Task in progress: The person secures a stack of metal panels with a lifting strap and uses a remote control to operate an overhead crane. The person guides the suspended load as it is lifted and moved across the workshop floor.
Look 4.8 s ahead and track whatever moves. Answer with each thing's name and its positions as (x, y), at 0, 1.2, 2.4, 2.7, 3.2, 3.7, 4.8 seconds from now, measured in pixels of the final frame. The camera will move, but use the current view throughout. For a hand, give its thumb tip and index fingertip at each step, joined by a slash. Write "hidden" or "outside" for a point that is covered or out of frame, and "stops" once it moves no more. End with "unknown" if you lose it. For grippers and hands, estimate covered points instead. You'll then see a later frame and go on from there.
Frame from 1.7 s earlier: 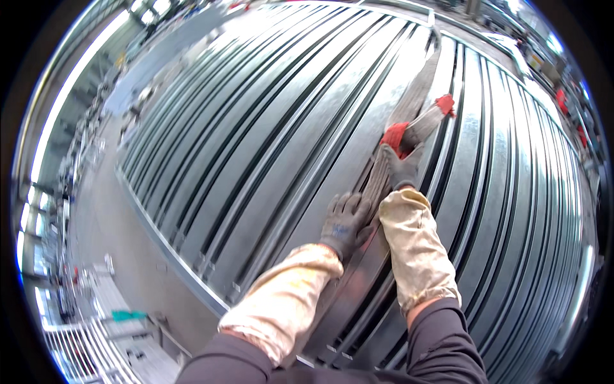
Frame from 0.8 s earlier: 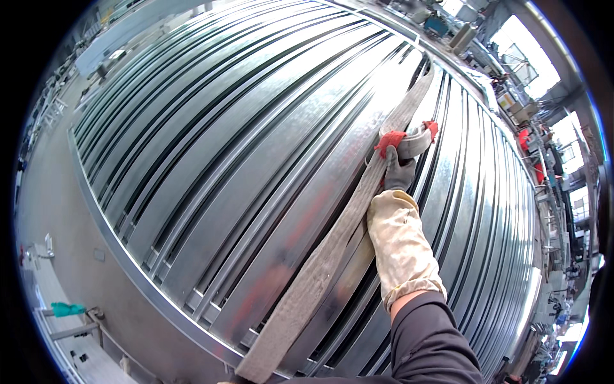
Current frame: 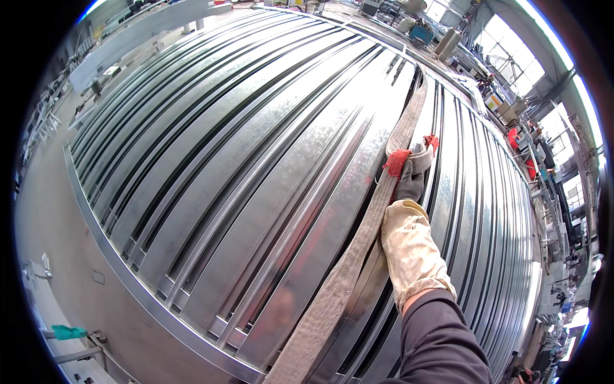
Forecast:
grey lifting strap with red loops: (396, 164) (397, 129) (405, 127) stops
left hand: outside/(254, 379) outside/(272, 381) (293, 332)/(279, 313) (338, 329)/(327, 310) outside/(457, 379) (456, 366)/(462, 355) (502, 352)/(504, 344)
right hand: (408, 161)/(410, 166) (411, 127)/(415, 128) (359, 381)/(372, 368) outside outside outside outside

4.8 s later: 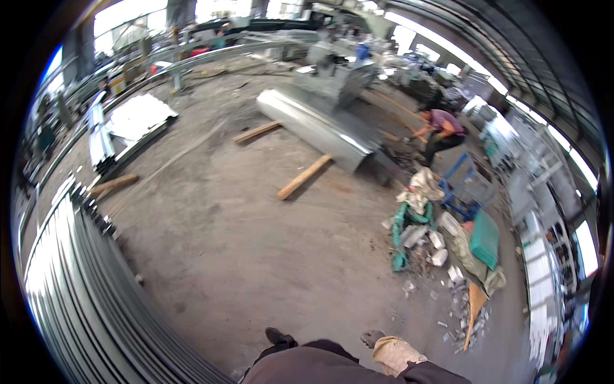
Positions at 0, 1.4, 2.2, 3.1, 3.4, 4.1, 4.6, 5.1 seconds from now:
left hand: outside (74, 194)/(69, 196) (67, 181)/(63, 187) (49, 217)/(51, 220) (33, 228)/(34, 232) (27, 212)/(27, 215) (24, 197)/(25, 199) (26, 185)/(27, 186)
right hand: (360, 337)/(361, 340) (169, 158)/(171, 160) (110, 129)/(112, 131) (53, 164)/(54, 165) (46, 165)/(48, 166) unknown

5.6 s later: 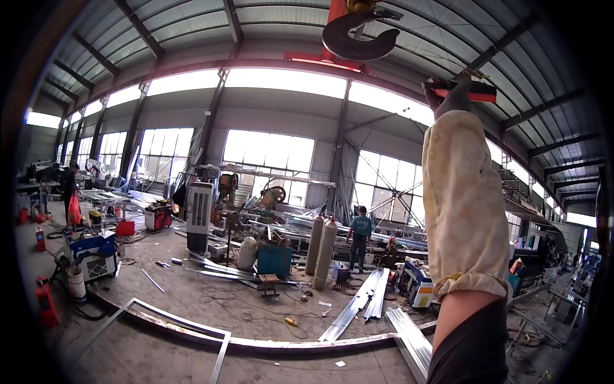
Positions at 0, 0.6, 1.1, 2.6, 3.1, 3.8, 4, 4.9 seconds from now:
red crane remote control: (462, 90) (358, 375) outside outside outside outside outside outside
left hand: outside outside/(303, 380) outside outside outside (285, 381)/outside (275, 383)/outside outside
right hand: (462, 74)/(448, 80) (371, 377)/(363, 366) outside outside outside (269, 366)/(262, 380) outside outside

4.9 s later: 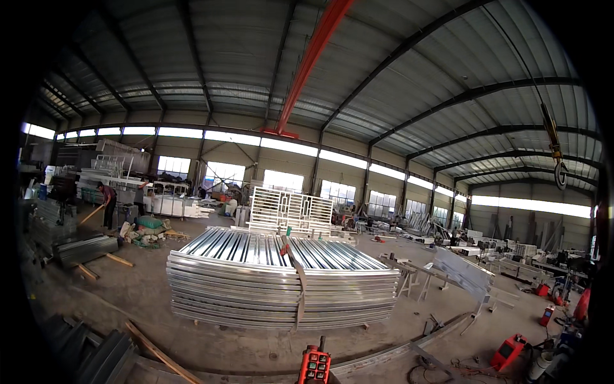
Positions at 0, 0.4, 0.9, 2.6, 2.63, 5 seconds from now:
red crane remote control: (315, 369) (319, 365) (305, 363) (317, 318) (316, 317) (308, 262)
left hand: outside outside outside (260, 357)/(254, 359) (258, 354)/(253, 356) unknown
right hand: (310, 381)/(309, 369) (311, 382)/(311, 366) (300, 374)/(299, 363) (315, 319)/(315, 316) (314, 318)/(315, 315) (302, 263)/(307, 265)

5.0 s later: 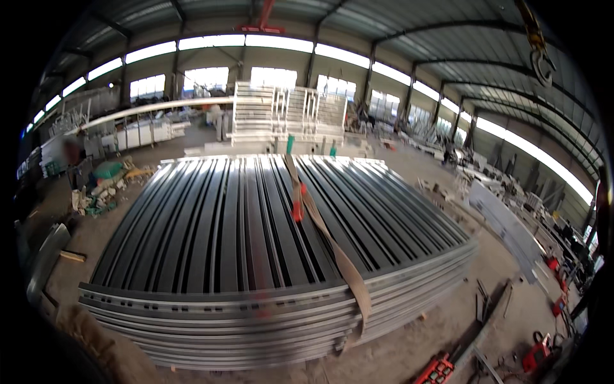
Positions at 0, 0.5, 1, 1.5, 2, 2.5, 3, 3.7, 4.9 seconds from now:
red crane remote control: (435, 372) (437, 333) (415, 322) (402, 254) (391, 234) (391, 240) (387, 241) (408, 241) (368, 114)
yellow crane hook block: (535, 40) (535, 40) (535, 40) (535, 40) (535, 40) (535, 40) (535, 40) (390, 67) (334, 68)
right hand: outside/(425, 372) (427, 348)/(431, 333) (404, 336)/(409, 322) (403, 255)/(399, 248) (398, 224)/(390, 224) (397, 238)/(390, 239) (396, 239)/(390, 240) (415, 237)/(407, 238) (378, 109)/(371, 103)

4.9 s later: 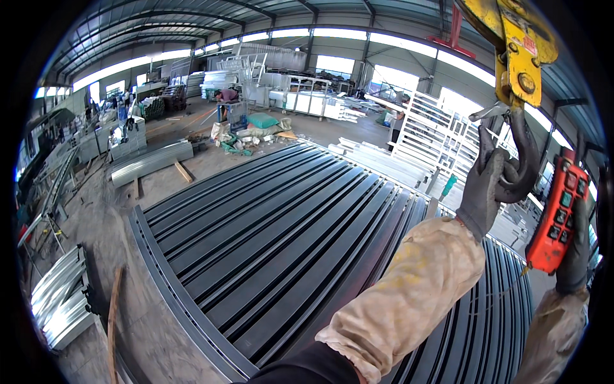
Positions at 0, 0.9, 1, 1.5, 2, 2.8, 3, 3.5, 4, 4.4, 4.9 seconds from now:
grey lifting strap with red loops: (414, 258) (414, 258) (414, 258) (414, 259) (415, 254) (436, 264) (433, 272) (432, 295) (438, 285) (438, 276) (443, 271)
red crane remote control: (557, 215) (511, 244) (508, 246) (509, 262) (493, 265) (473, 278) (471, 280) (469, 285) (479, 319) outside outside
yellow crane hook block: (519, 67) (533, 162) (535, 175) (534, 214) (526, 216) (542, 204) (542, 204) (539, 203) (525, 211) (512, 207) (514, 178)
left hand: (498, 152)/(507, 155) (460, 262)/(465, 263) (434, 279)/(435, 282) (379, 301)/(367, 290) (385, 251)/(381, 251) (464, 243)/(462, 228) (464, 241)/(466, 233) (458, 261)/(462, 257) (456, 255)/(456, 251) (451, 250)/(450, 248) (453, 224)/(456, 223)
right hand: (578, 217)/(570, 193) (516, 229)/(510, 220) (516, 231)/(510, 224) (515, 248)/(513, 247) (496, 257)/(496, 256) (474, 272)/(476, 270) (471, 276)/(473, 268) (469, 276)/(470, 268) (486, 319)/(484, 308) (465, 383)/(453, 377) outside

